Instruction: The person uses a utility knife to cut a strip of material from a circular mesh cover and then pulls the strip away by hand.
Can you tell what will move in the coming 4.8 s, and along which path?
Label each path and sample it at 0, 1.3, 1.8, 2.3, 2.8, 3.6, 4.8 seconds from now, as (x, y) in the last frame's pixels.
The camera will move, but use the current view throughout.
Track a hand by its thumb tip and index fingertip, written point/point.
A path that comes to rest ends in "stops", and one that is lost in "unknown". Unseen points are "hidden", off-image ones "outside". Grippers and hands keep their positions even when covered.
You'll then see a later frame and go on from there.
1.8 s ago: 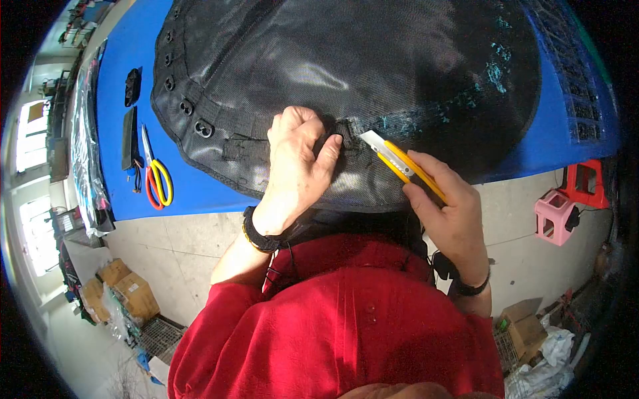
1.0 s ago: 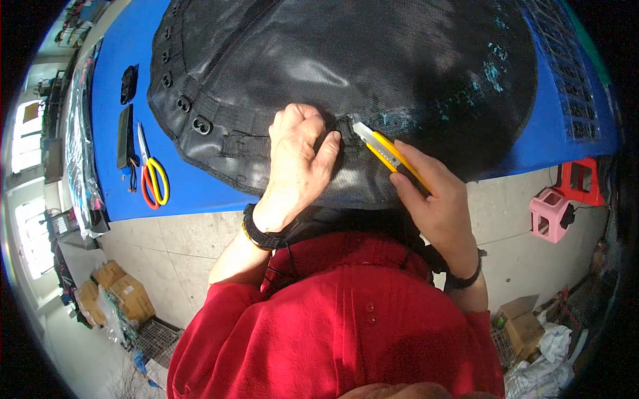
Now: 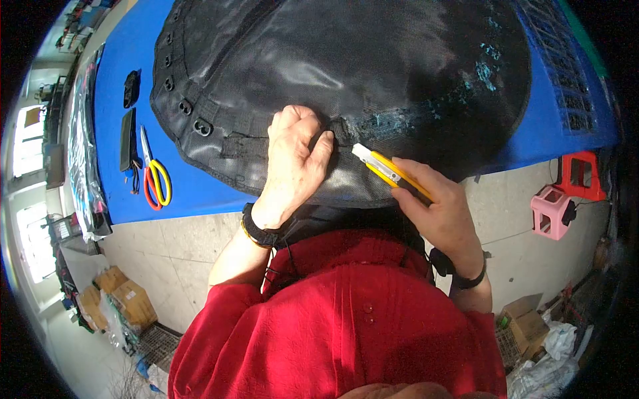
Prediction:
yellow utility knife: (391, 173) (384, 142) (385, 152) (377, 153) (383, 154) (388, 163) (382, 143)
right hand: (399, 192)/(400, 162) (390, 164)/(393, 133) (390, 172)/(392, 141) (388, 180)/(388, 146) (389, 177)/(394, 143) (396, 183)/(397, 152) (389, 167)/(392, 133)

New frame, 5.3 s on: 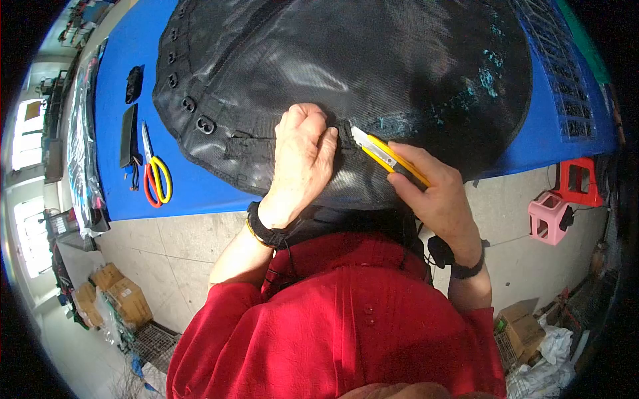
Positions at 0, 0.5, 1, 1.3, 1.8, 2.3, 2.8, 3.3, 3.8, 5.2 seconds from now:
yellow utility knife: (389, 157) (392, 163) (397, 156) (385, 151) (381, 163) (425, 138) (445, 115) (447, 112) stops
round black mesh cover: (345, 79) (345, 78) (341, 79) (338, 80) (337, 80) (345, 72) (353, 60) (347, 56) (336, 57) (312, 61)
black webbing strip: (259, 149) (258, 148) (257, 149) (258, 148) (257, 148) (312, 133) (301, 139) (290, 137) (289, 128) (283, 127)
left hand: (330, 132)/(323, 124) (331, 131)/(322, 128) (330, 131)/(321, 130) (330, 131)/(322, 132) (330, 131)/(322, 129) (301, 141)/(284, 138) (275, 157)/(263, 152) (233, 145)/(224, 140) (227, 121)/(216, 115) (233, 143)/(222, 123)
right hand: (393, 177)/(396, 148) (397, 182)/(399, 152) (404, 181)/(409, 148) (391, 176)/(396, 140) (386, 185)/(389, 150) (430, 161)/(439, 130) (449, 137)/(454, 112) (452, 131)/(454, 109) stops

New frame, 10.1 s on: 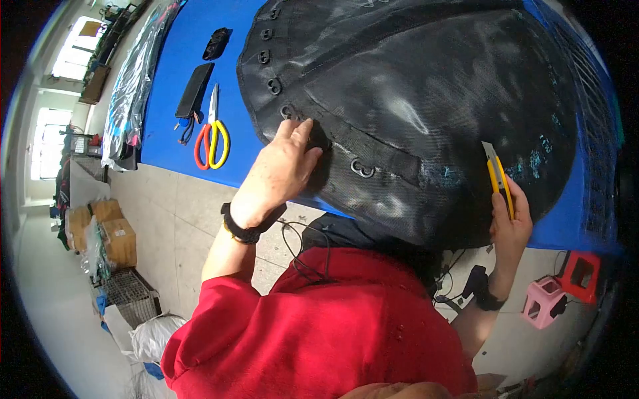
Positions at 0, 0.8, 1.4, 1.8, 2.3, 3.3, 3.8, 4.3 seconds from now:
yellow utility knife: (498, 179) (498, 178) (499, 179) (498, 180) (497, 181) (443, 189) stops
left hand: (313, 150)/(309, 120) (281, 375)/outside (402, 235)/(401, 227) (413, 172)/(405, 146) (410, 162)/(397, 160) stops
right hand: (497, 195)/(505, 177) (495, 195)/(506, 178) (496, 196)/(505, 179) (496, 195)/(504, 179) (494, 199)/(505, 183) (442, 211)/(455, 185) (442, 212)/(455, 188) (442, 214)/(455, 190)

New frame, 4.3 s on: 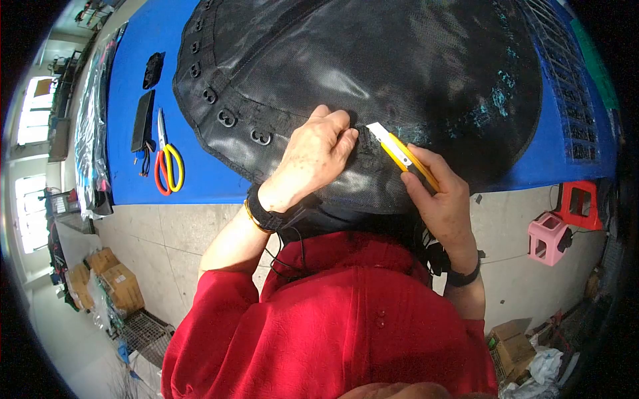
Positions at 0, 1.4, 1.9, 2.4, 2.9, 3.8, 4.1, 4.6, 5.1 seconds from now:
yellow utility knife: (400, 155) (398, 153) (397, 151) (402, 168) (406, 166) (392, 195) (421, 174) (417, 161) (411, 163)
left hand: (355, 133)/(340, 135) (353, 134)/(339, 139) (353, 134)/(339, 139) (353, 134)/(338, 139) (358, 143)/(343, 139) (355, 142)/(341, 140) (352, 138)/(336, 133) (368, 143)/(342, 130) (365, 138)/(352, 149)
right hand: (405, 177)/(412, 149) (402, 174)/(410, 145) (401, 173)/(409, 144) (405, 189)/(410, 160) (408, 188)/(416, 159) (400, 214)/(401, 186) (425, 199)/(431, 170) (419, 184)/(426, 155) (412, 186)/(423, 157)

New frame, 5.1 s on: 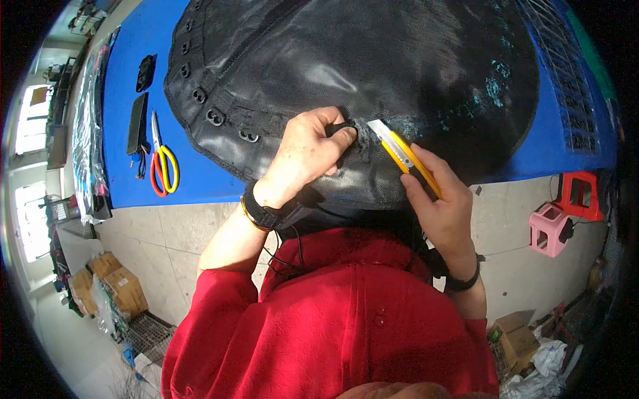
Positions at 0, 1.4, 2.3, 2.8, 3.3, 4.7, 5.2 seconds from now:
yellow utility knife: (403, 156) (389, 178) (386, 150) (392, 178) (389, 183) (389, 183) (415, 160)
left hand: (355, 132)/(342, 143) (361, 124)/(342, 132) (346, 124)/(340, 134) (348, 125)/(340, 133) (354, 127)/(340, 130) (342, 126)/(336, 130) (309, 135)/(292, 131)
right hand: (405, 179)/(416, 148) (394, 198)/(398, 168) (390, 170)/(397, 139) (396, 195)/(400, 166) (396, 202)/(400, 173) (394, 200)/(398, 172) (418, 182)/(428, 154)

